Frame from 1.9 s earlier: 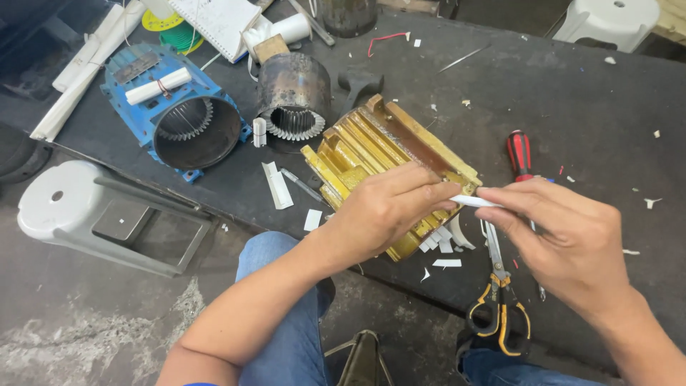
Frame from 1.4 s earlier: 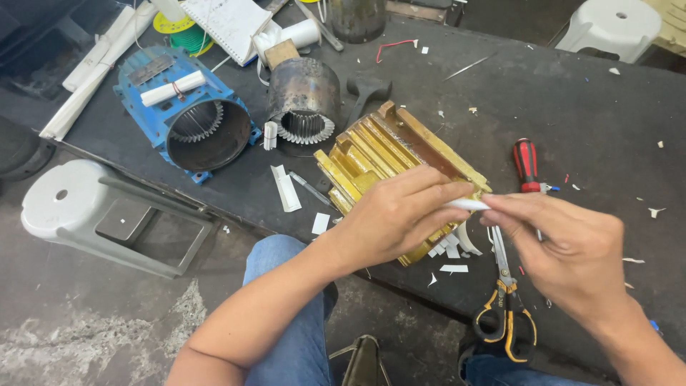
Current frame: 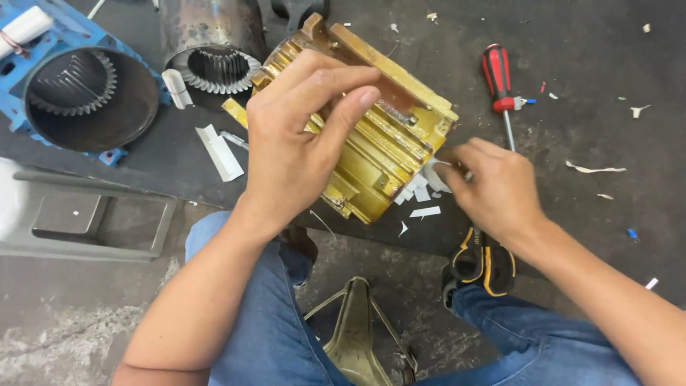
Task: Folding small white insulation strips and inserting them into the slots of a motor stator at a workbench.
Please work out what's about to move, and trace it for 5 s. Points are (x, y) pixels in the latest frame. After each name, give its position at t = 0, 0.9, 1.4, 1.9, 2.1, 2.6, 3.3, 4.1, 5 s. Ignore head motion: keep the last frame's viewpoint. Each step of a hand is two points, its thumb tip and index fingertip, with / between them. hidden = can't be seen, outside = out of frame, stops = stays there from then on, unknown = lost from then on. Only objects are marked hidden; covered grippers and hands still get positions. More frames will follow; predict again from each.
white insulation strip: hidden (440, 184) (502, 179) (469, 132) (437, 141) (441, 140) (437, 158) (442, 168) (442, 170)
left hand: (375, 90)/(380, 75) (371, 94)/(374, 89) (446, 179)/(451, 138) (427, 130)/(429, 118) (432, 148)/(441, 111) (435, 157)/(449, 119) (433, 159)/(439, 157) (435, 169)/(432, 171) (441, 179)/(442, 174)
right hand: (436, 170)/(449, 170) (451, 195)/(460, 191) (486, 182)/(493, 178) (473, 117)/(461, 112) (440, 147)/(442, 132) (446, 152)/(451, 129) (441, 162)/(435, 174) (452, 172)/(436, 167) (457, 173)/(451, 171)

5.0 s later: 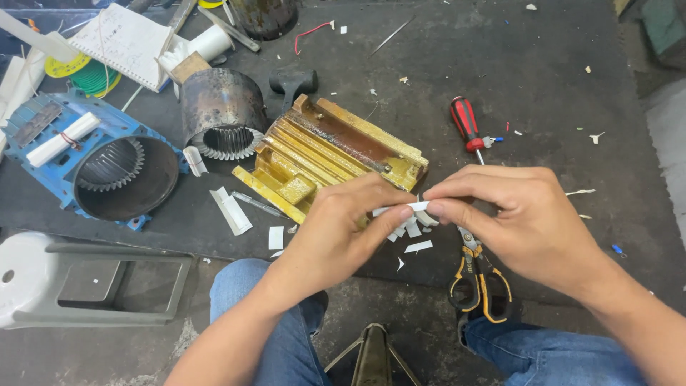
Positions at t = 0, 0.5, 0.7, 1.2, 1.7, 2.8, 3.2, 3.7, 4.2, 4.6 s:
white insulation strip: (416, 207) (420, 204) (406, 211) (406, 211) (424, 198) (442, 198) (446, 200) (447, 172) (419, 194) (418, 196)
left hand: (414, 215)/(417, 210) (417, 211)/(422, 216) (421, 211)/(428, 211) (424, 209)/(429, 211) (421, 207)/(422, 203) (415, 202)/(413, 212) (418, 206)/(420, 202) (403, 189)/(411, 184) (417, 204)/(414, 167) (411, 204)/(416, 188)
right hand: (428, 209)/(425, 207) (443, 192)/(427, 200) (429, 198)/(431, 208) (433, 200)/(438, 207) (450, 190)/(457, 198) (426, 198)/(429, 200) (431, 199)/(428, 198) (453, 211)/(445, 165) (433, 199)/(416, 179) (421, 204)/(425, 184)

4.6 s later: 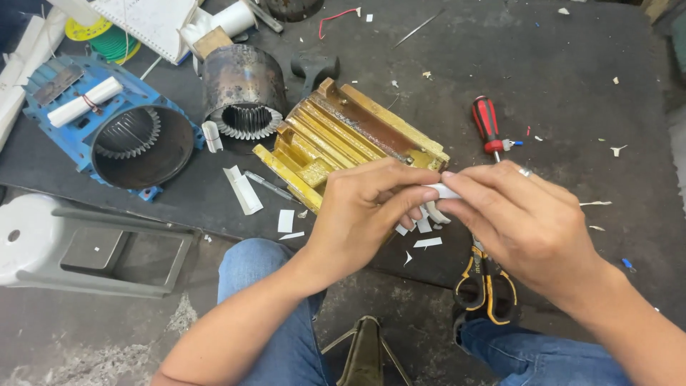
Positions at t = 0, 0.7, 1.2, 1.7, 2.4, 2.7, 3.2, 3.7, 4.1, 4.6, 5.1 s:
white insulation strip: (443, 191) (445, 198) (452, 185) (446, 198) (459, 201) (454, 207) (457, 196) (452, 203) (453, 206) hidden hidden
left hand: (435, 198)/(442, 182) (434, 202)/(443, 194) (435, 198)/(438, 171) (440, 204)/(443, 188) (447, 213)/(453, 186) (445, 212)/(447, 198) (441, 209)/(442, 182) (449, 223)/(442, 191) (373, 138)/(377, 126) (379, 141)/(384, 134) (386, 145)/(392, 142)
right hand: (444, 199)/(450, 179) (461, 198)/(449, 192) (467, 196)/(467, 177) (462, 197)/(452, 187) (463, 210)/(467, 190) (462, 208)/(462, 201) (464, 204)/(468, 186) (466, 206)/(470, 191) (468, 216)/(471, 205) (432, 206)/(439, 201) (450, 224)/(454, 218)

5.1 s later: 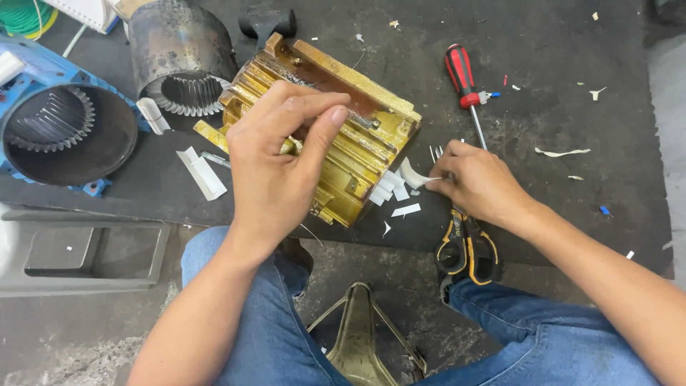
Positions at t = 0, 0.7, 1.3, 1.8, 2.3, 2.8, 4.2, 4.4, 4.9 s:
white insulation strip: (421, 178) (568, 145) (522, 127) (421, 153) (436, 153) (459, 146) (439, 163) (436, 164) (441, 167)
left hand: (342, 107)/(350, 102) (427, 191)/(428, 176) (411, 168)/(417, 137) (398, 167)/(403, 138) (411, 154)/(425, 149) (439, 151)/(449, 150) (429, 159)/(431, 154) (432, 164)/(431, 159) (439, 173)/(433, 165)
right hand: (429, 187)/(433, 180) (552, 169)/(571, 155) (525, 138)/(535, 130) (428, 177)/(434, 141) (427, 166)/(447, 136) (454, 162)/(462, 136) (441, 169)/(442, 162) (441, 165)/(442, 166) (446, 176)/(446, 164)

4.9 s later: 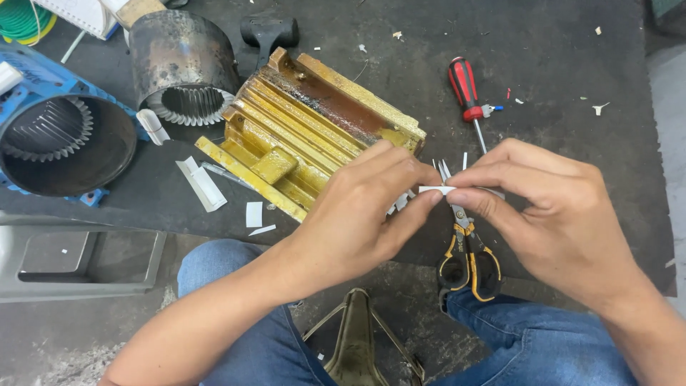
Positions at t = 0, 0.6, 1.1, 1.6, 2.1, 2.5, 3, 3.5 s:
white insulation strip: (446, 190) (452, 195) (449, 193) (448, 197) (442, 195) (449, 192) (474, 189) (455, 190)
left hand: (444, 198)/(438, 188) (439, 196)/(431, 198) (441, 197)/(440, 199) (443, 201)/(445, 199) (441, 197)/(439, 199) (449, 198)/(450, 196) (458, 197)/(461, 210) (436, 195)/(445, 171)
right hand: (451, 198)/(451, 186) (454, 200)/(451, 191) (459, 199)/(454, 194) (454, 199)/(456, 199) (460, 191)/(461, 194) (459, 187)/(463, 191) (468, 211)/(455, 173) (445, 198)/(449, 172)

